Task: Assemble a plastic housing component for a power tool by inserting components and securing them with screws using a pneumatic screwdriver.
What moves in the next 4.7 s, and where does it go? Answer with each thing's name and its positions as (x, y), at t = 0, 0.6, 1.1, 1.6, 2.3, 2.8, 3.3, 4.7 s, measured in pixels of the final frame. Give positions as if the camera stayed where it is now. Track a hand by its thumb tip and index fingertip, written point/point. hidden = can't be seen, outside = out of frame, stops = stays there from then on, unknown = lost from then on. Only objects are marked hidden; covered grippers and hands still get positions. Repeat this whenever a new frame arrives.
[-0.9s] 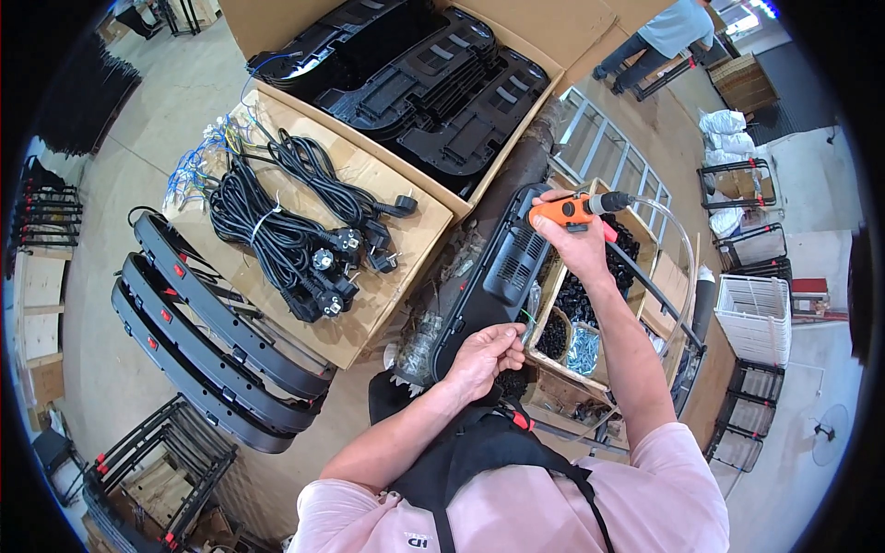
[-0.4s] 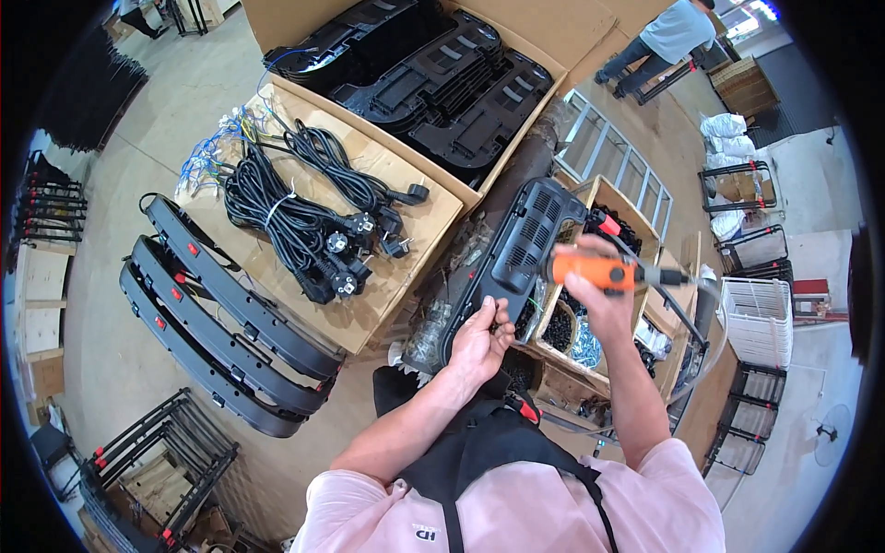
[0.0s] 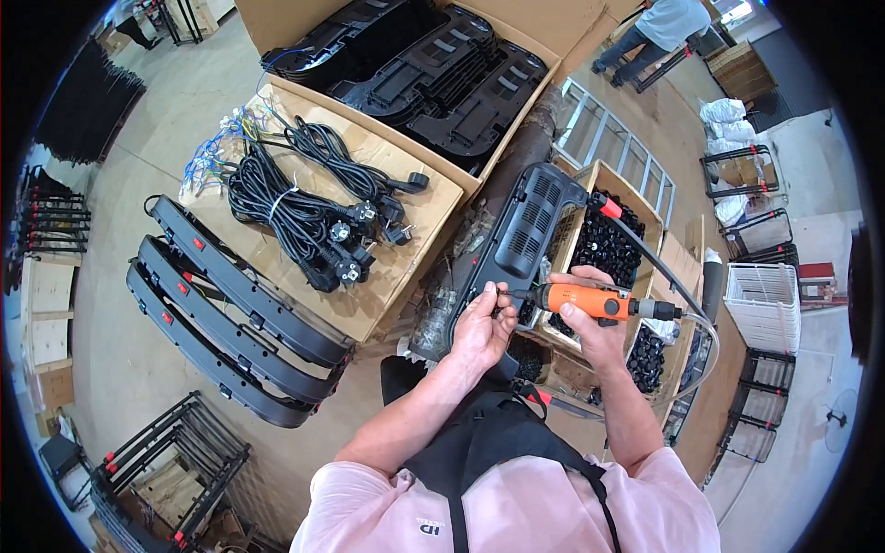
orange pneumatic screwdriver: (590, 300) (565, 302) (541, 293) (552, 296) (585, 340) (586, 339) (575, 342) (519, 322)
left hand: (487, 284)/(503, 287) (503, 327)/(514, 325) (495, 339)/(509, 349) (497, 342)/(505, 349) (482, 329)/(497, 331) (483, 328)/(493, 335) (475, 318)/(490, 325) (496, 341)/(510, 333)
right hand: (564, 307)/(576, 270) (535, 308)/(551, 273) (510, 301)/(517, 273) (518, 306)/(529, 271) (559, 348)/(573, 311) (561, 348)/(573, 311) (550, 353)/(560, 314) (494, 331)/(502, 297)

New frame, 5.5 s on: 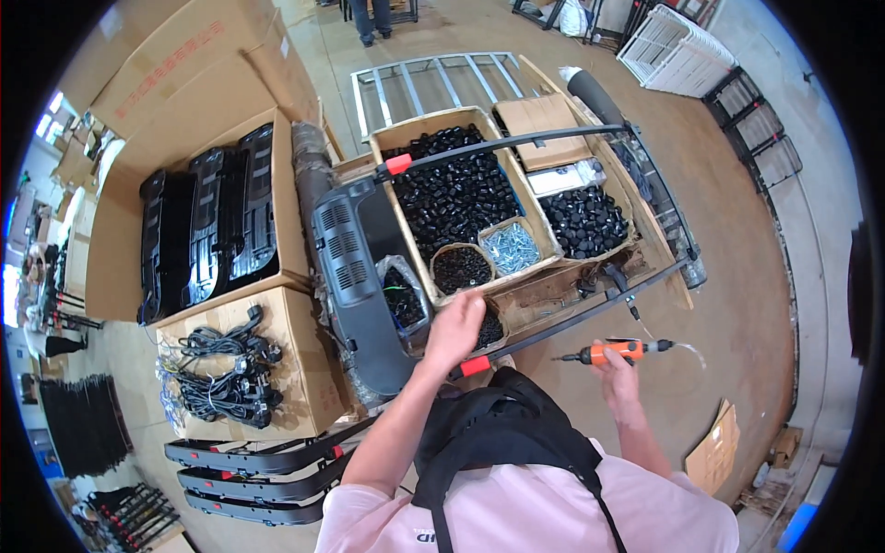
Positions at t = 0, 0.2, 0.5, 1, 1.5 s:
orange pneumatic screwdriver: (617, 351) (586, 333) (532, 307) (521, 307) (521, 307)
left hand: (478, 304)/(476, 297) (513, 342)/(491, 351) (506, 334)/(481, 358) (507, 326)/(490, 351) (521, 354)/(516, 362)
right hand: (606, 349)/(608, 338) (575, 322)/(572, 322) (526, 303)/(522, 304) (556, 298)/(546, 301) (459, 140)/(471, 142)

